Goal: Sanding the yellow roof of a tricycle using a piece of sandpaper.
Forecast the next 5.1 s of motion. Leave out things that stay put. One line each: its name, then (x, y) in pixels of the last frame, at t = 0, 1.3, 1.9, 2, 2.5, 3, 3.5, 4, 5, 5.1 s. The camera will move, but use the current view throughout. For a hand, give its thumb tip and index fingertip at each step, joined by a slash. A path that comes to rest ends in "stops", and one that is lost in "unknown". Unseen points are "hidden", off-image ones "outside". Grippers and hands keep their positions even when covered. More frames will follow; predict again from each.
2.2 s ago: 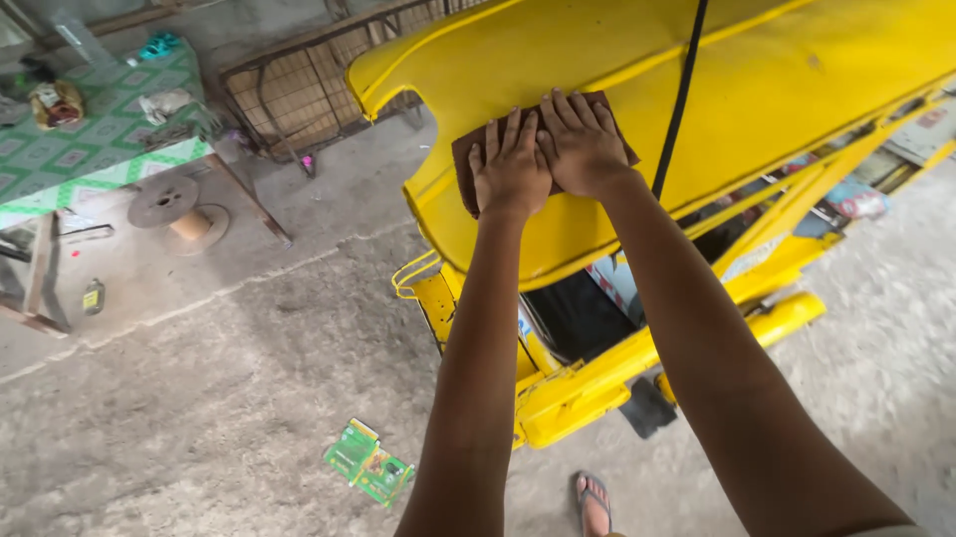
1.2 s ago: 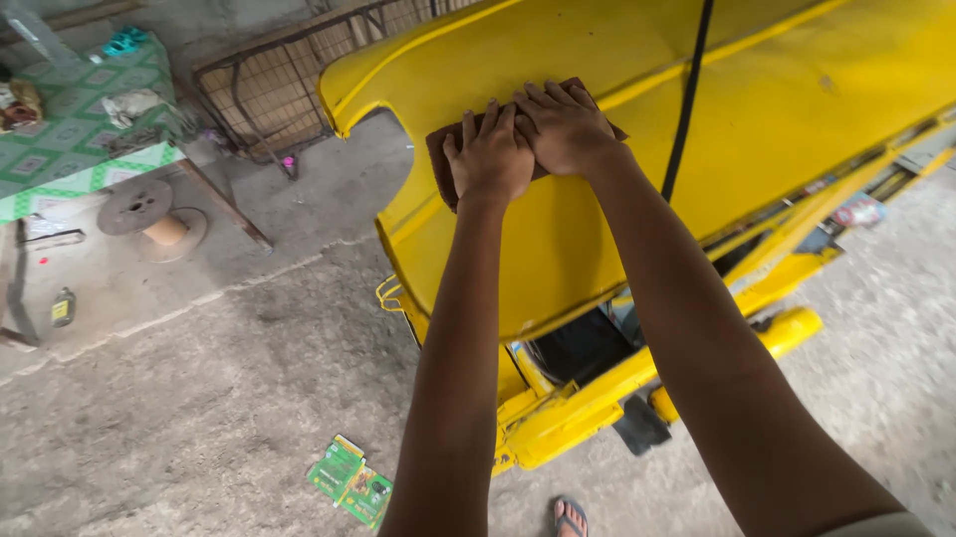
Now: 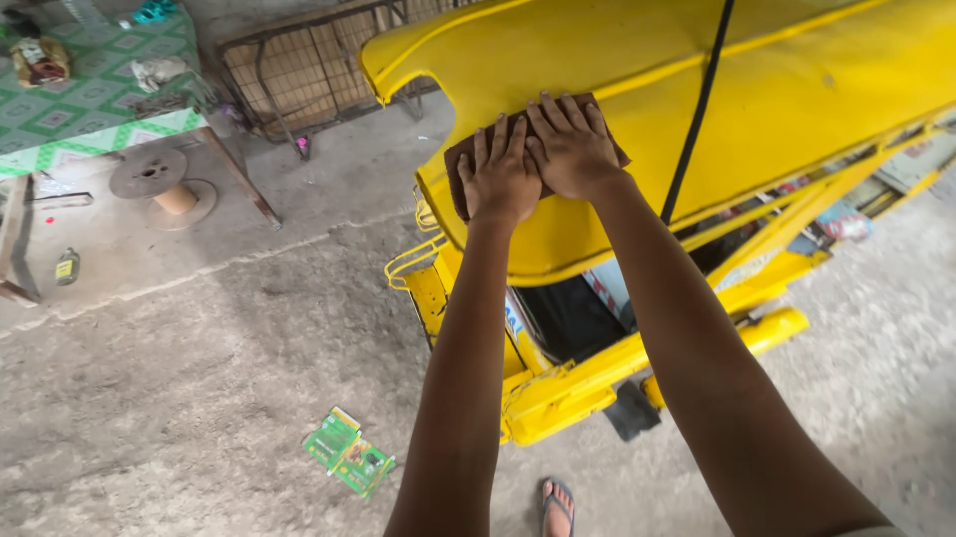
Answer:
brown sandpaper sheet: (533, 154) (461, 93) (483, 136) (488, 153) (523, 207) (528, 163) (515, 95) (527, 113) (552, 193) (556, 172)
left hand: (529, 150)/(520, 119) (446, 88)/(435, 65) (477, 135)/(462, 108) (483, 151)/(469, 123) (523, 205)/(511, 169) (525, 158)/(514, 123) (517, 89)/(507, 60) (524, 109)/(515, 83) (549, 195)/(551, 155) (551, 175)/(551, 139)
right hand: (531, 140)/(534, 102) (454, 84)/(441, 56) (480, 124)/(473, 95) (486, 141)/(480, 109) (522, 199)/(520, 158) (528, 147)/(527, 109) (516, 95)/(506, 75) (523, 102)/(526, 70) (558, 181)/(569, 139) (558, 163)/(566, 128)

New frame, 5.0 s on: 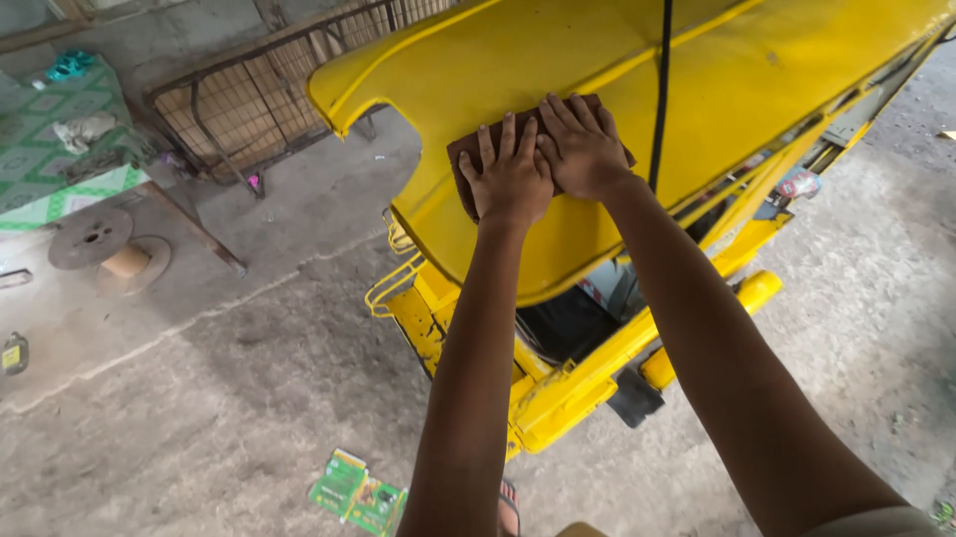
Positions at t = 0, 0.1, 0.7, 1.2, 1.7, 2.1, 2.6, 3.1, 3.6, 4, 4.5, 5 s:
brown sandpaper sheet: (538, 155) (537, 137) (502, 41) (500, 12) (470, 34) (435, 60) (424, 69) (439, 68) (532, 42) outside (556, 8) (451, 48)
left hand: (538, 155)/(532, 120) (535, 138)/(528, 106) (496, 38)/(497, 18) (492, 7)/outside (456, 27)/(480, 7) (422, 57)/(447, 35) (410, 65)/(435, 41) (420, 61)/(452, 41) (517, 35)/(547, 16) outside outside (433, 42)/(461, 23)
right hand: (543, 142)/(544, 104) (539, 128)/(539, 95) (498, 28)/(510, 5) (501, 7)/outside (469, 28)/(499, 7) (431, 50)/(463, 30) (424, 61)/(456, 39) (440, 61)/(478, 42) (526, 43)/(562, 20) outside (552, 8)/outside (450, 42)/(485, 23)

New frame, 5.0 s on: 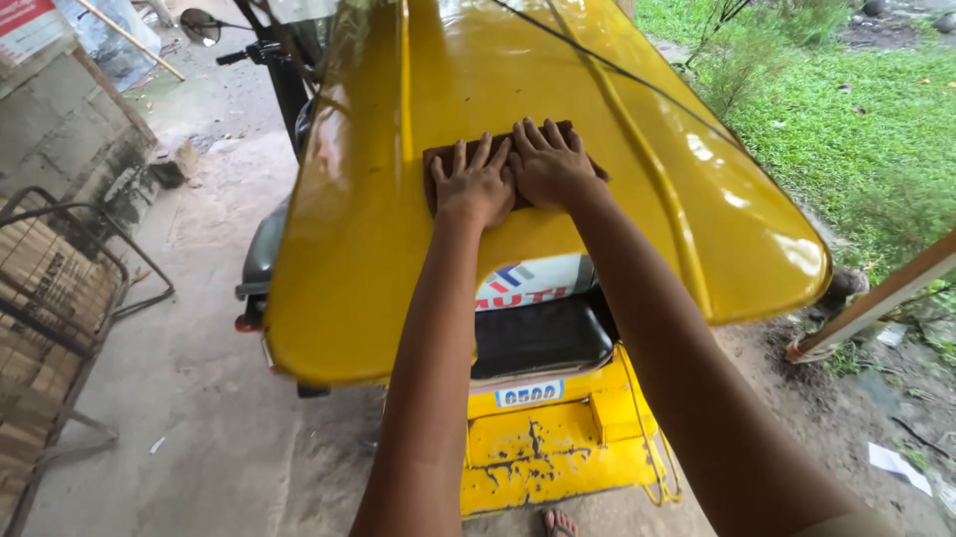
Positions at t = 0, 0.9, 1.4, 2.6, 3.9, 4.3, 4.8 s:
brown sandpaper sheet: (511, 169) (462, 168) (433, 93) (430, 67) (485, 78) (526, 64) (567, 46)
left hand: (508, 171)/(505, 139) (455, 168)/(456, 136) (423, 89)/(426, 67) (416, 54)/(432, 41) (480, 73)/(500, 59) (519, 56)/(541, 44) (563, 35)/(586, 26)
right hand: (510, 163)/(518, 127) (462, 163)/(469, 125) (435, 96)/(434, 71) (429, 53)/(447, 34) (482, 65)/(512, 53) (527, 53)/(557, 47) (572, 34)/(600, 33)

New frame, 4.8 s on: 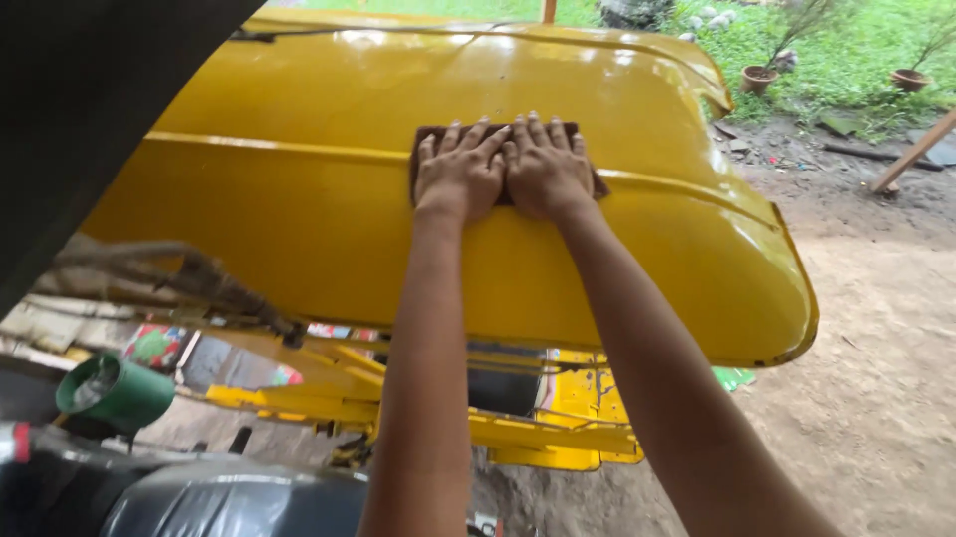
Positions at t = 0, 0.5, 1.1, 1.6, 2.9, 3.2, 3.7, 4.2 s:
brown sandpaper sheet: (505, 166) (501, 147) (480, 244) (467, 271) (481, 150) (521, 201) (552, 273) (571, 229)
left hand: (501, 157)/(503, 124) (496, 143)/(497, 111) (475, 246)/(481, 202) (462, 275)/(469, 230) (472, 147)/(475, 114) (515, 200)/(521, 160) (550, 279)/(560, 230) (567, 227)/(577, 184)
right hand: (507, 148)/(522, 117) (502, 136)/(514, 104) (485, 236)/(507, 189) (471, 266)/(491, 217) (483, 137)/(495, 105) (524, 190)/(541, 148) (557, 268)/(584, 217) (575, 217)/(601, 173)

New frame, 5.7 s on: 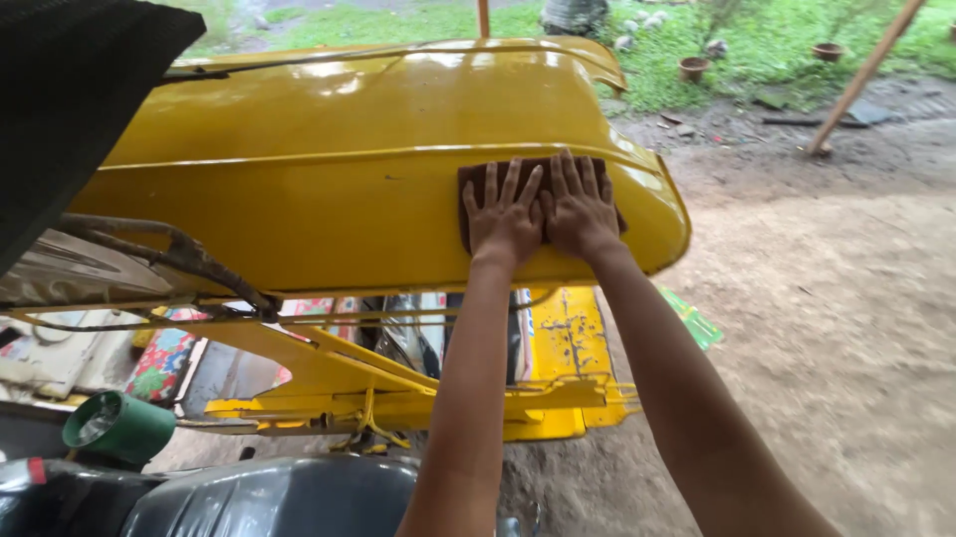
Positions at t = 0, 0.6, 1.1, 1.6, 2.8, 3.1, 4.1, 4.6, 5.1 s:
brown sandpaper sheet: (539, 204) (547, 199) (533, 136) (505, 128) (542, 165) (545, 148) (529, 178) (523, 142) (522, 112)
left hand: (537, 205)/(537, 168) (545, 200)/(548, 162) (532, 124)/(532, 102) (503, 120)/(501, 97) (549, 158)/(543, 133) (550, 140)/(543, 116) (527, 176)/(527, 143) (522, 134)/(516, 111) (524, 106)/(514, 84)
right hand: (542, 194)/(558, 154) (550, 190)/(569, 149) (537, 122)/(552, 98) (512, 126)/(508, 104) (548, 165)/(549, 137) (547, 145)/(548, 119) (529, 167)/(546, 130) (526, 127)/(536, 103) (523, 103)/(526, 79)

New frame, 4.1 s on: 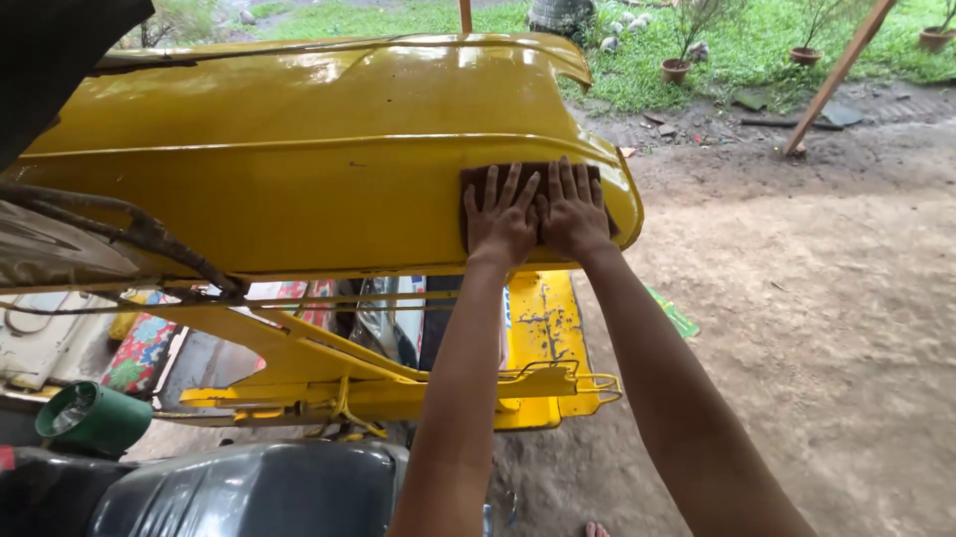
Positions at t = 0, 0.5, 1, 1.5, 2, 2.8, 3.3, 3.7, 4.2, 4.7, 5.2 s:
brown sandpaper sheet: (538, 209) (532, 171) (531, 139) (525, 155) (527, 213) (513, 151) (509, 132) (504, 145) (503, 159) (502, 147) (503, 107)
left hand: (536, 208)/(536, 174) (532, 165)/(526, 139) (534, 135)/(524, 111) (525, 148)/(520, 125) (523, 216)/(525, 181) (508, 140)/(505, 116) (507, 122)/(501, 99) (496, 136)/(495, 113) (499, 155)/(497, 126) (497, 135)/(495, 114) (500, 96)/(498, 76)
right hand: (538, 198)/(556, 160) (535, 157)/(547, 130) (533, 129)/(536, 104) (527, 146)/(533, 121) (528, 205)/(545, 168) (512, 133)/(528, 114) (511, 120)/(518, 98) (506, 132)/(520, 113) (500, 152)/(519, 115) (501, 132)/(516, 106) (508, 98)/(510, 75)

